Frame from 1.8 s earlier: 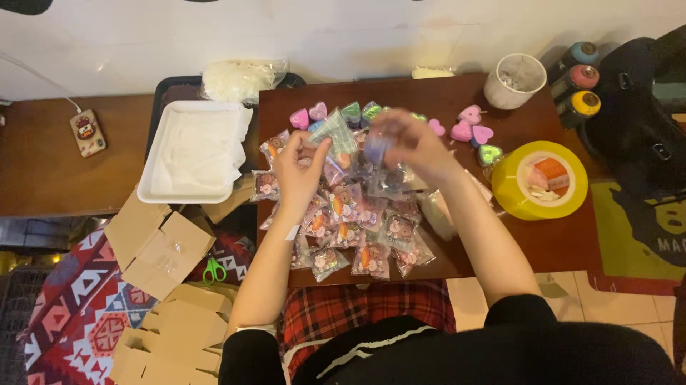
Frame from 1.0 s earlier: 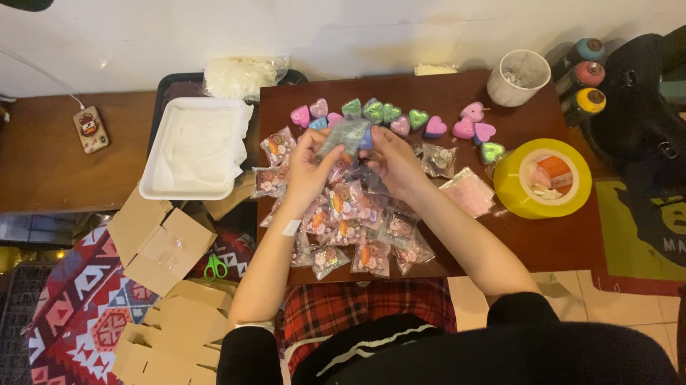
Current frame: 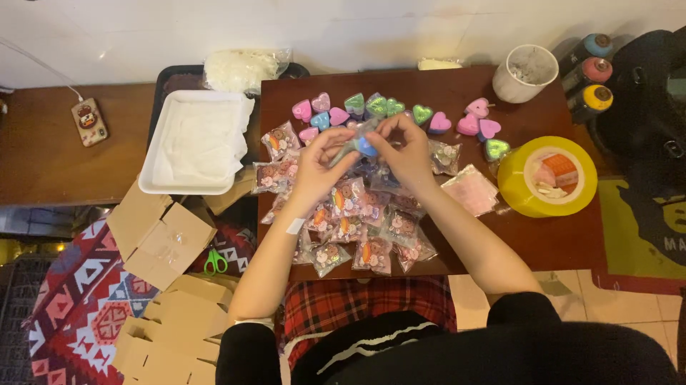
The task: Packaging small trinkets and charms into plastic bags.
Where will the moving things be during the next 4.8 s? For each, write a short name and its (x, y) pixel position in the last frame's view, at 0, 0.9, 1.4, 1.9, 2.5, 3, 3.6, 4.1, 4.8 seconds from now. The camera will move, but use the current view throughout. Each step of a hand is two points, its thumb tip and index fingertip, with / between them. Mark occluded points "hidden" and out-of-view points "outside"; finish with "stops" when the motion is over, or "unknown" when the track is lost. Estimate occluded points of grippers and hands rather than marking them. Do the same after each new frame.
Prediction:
green checked plastic bag: (353, 144) (345, 157) (342, 158) (346, 158) (344, 157) (354, 154) (348, 148) (355, 150) (357, 151)
blue and purple heart trinket: (366, 144) (352, 135) (346, 137) (345, 139) (344, 147) (354, 156) hidden hidden hidden
left hand: (355, 158)/(351, 134) (337, 144)/(335, 136) (335, 140)/(332, 140) (343, 148)/(333, 133) (335, 142)/(334, 141) (343, 146)/(341, 140) (333, 138)/(328, 137) (334, 140)/(337, 133) (332, 145)/(339, 144)
right hand: (370, 137)/(381, 136) (362, 150)/(367, 137) (353, 154)/(359, 142) (357, 151)/(361, 142) (355, 155)/(360, 147) (363, 141)/(374, 130) (364, 139)/(366, 129) (373, 136)/(370, 132) (379, 138)/(375, 142)

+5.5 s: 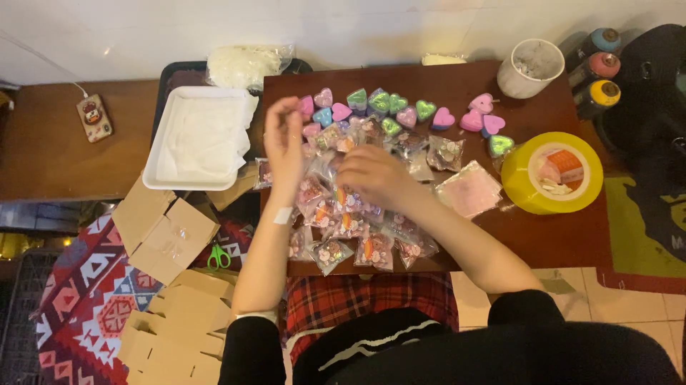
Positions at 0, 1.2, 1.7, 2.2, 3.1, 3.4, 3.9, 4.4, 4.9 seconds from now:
blue and pink heart trinket: (443, 119) (443, 119) (443, 119) (443, 119) (401, 159) (376, 161) (383, 156) (391, 148) (388, 151)
pink checked plastic bag: hidden hidden (439, 190) (359, 124) (338, 133) (349, 141) (353, 143) (352, 140) (351, 147)
stack of pink plastic bags: (468, 191) (477, 186) (466, 179) (482, 180) (472, 193) stops
left hand: (298, 116)/(298, 102) (419, 194)/(424, 171) (426, 196)/(437, 181) (365, 140)/(351, 123) (344, 140)/(323, 132) (354, 150)/(338, 144) (353, 152)/(346, 142) (350, 149)/(341, 138) (350, 152)/(347, 146)
right hand: (340, 178)/(341, 183) (459, 191)/(490, 158) (456, 186)/(454, 176) (448, 197)/(446, 176) (397, 168)/(400, 153) (375, 181)/(382, 164) (383, 170)/(392, 156) (389, 161)/(401, 150) (387, 164)/(400, 153)

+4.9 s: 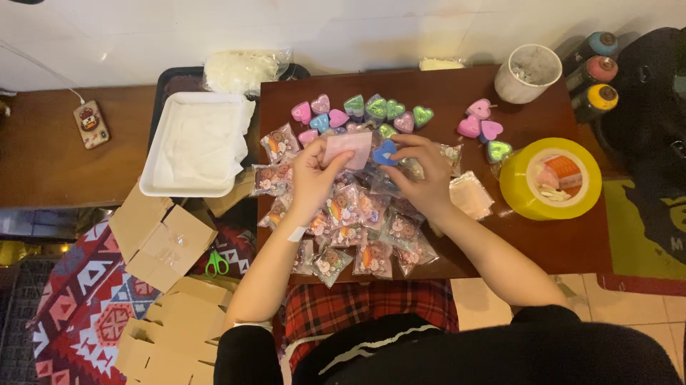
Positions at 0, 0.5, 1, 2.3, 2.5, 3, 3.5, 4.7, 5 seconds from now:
left hand: (348, 155)/(345, 148) (354, 158)/(350, 146) (357, 163)/(356, 151) (354, 157)/(354, 148) (356, 159)/(356, 150) (360, 160)/(357, 149) (358, 162)/(357, 152) (361, 168)/(363, 158) (356, 161)/(362, 153)
right hand: (384, 166)/(397, 155) (385, 168)/(397, 157) (387, 166)/(398, 157) (390, 171)/(402, 164) (384, 172)/(397, 159) (401, 153)/(397, 148) (394, 162)/(396, 149) (385, 181)/(396, 168) (387, 179)/(399, 166)

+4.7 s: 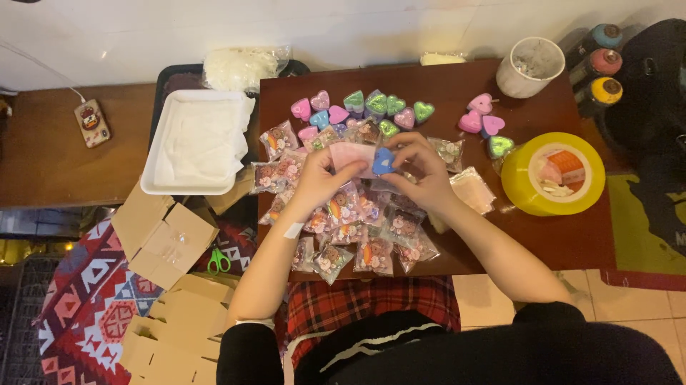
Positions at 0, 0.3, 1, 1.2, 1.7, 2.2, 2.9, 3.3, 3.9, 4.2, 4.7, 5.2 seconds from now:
left hand: (361, 165)/(363, 155) (355, 158)/(361, 150) (357, 162)/(363, 158) (355, 158)/(360, 159) (359, 162)/(351, 134) (356, 158)/(356, 145) (358, 160)/(356, 151) (360, 162)/(356, 146) (365, 173)/(360, 147) (368, 172)/(357, 148) (369, 171)/(362, 149) (369, 169)/(364, 149)
right hand: (385, 178)/(395, 165) (386, 176)/(398, 163) (384, 184)/(399, 171) (387, 187)/(406, 172) (381, 186)/(395, 169) (384, 174)/(398, 161) (380, 174)/(394, 160) (380, 174)/(387, 158) (381, 172)/(384, 161) (378, 172)/(387, 163) (373, 177)/(378, 158) (377, 174)/(376, 161)

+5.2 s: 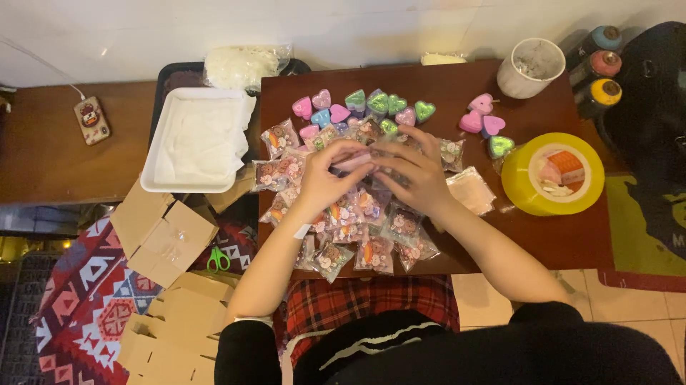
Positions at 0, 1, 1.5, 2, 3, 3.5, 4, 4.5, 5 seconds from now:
pink checked plastic bag: (355, 161) (372, 167) (377, 172) (376, 174) (383, 170) (374, 170) (364, 170) stops
left hand: (371, 169)/(365, 148) (362, 160)/(362, 157) (363, 160)/(366, 142) (361, 163)/(369, 159) (358, 160)/(362, 144) (330, 134)/(337, 123) (359, 109)/(359, 91) (339, 130)/(338, 113) (426, 197)/(430, 180)
right hand: (379, 174)/(377, 161) (391, 161)/(396, 155) (392, 158)/(390, 146) (397, 165)/(386, 163) (396, 156)/(399, 140) (371, 188)/(367, 190) (445, 159)/(450, 136) (478, 164)/(480, 154) (435, 191)/(445, 184)

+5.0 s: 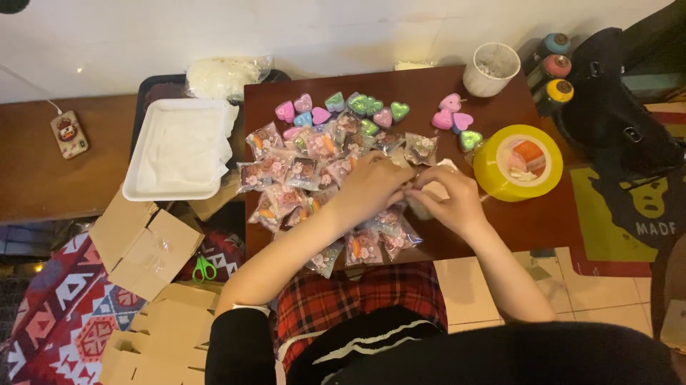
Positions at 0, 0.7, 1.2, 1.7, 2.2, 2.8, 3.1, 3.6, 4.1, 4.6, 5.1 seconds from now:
stack of pink plastic bags: (435, 186) (448, 197) (441, 197) stops
pale pink plastic bag: hidden hidden (320, 123) (323, 136) (330, 142) (336, 147) (345, 156) (356, 167) (354, 170) (351, 166) (347, 163)
bright pink heart trinket: (443, 118) (443, 118) (443, 118) (438, 123) (432, 120) (373, 151) (371, 150) (373, 149) (367, 155) (352, 148) (348, 148)
pale pink heart trinket: (450, 103) (450, 103) (450, 103) (439, 104) (421, 105) stops
left hand: (407, 196)/(410, 181) (373, 200)/(378, 194) (314, 133)/(299, 136) (310, 133)/(300, 138) (325, 142)/(311, 146) (335, 151)/(317, 157) (341, 164)/(325, 166) (355, 173)/(342, 174) (361, 177)/(357, 154) (355, 176)/(356, 151) (352, 176)/(356, 149)
right hand: (415, 190)/(423, 182) (417, 207)/(421, 201) (418, 178)/(417, 170) (437, 133)/(442, 112) (436, 139)/(450, 116) (386, 171)/(375, 153) (388, 158)/(373, 172) (387, 160)/(369, 159) (383, 164)/(387, 160) (372, 175)/(374, 156) (367, 179)/(368, 165)

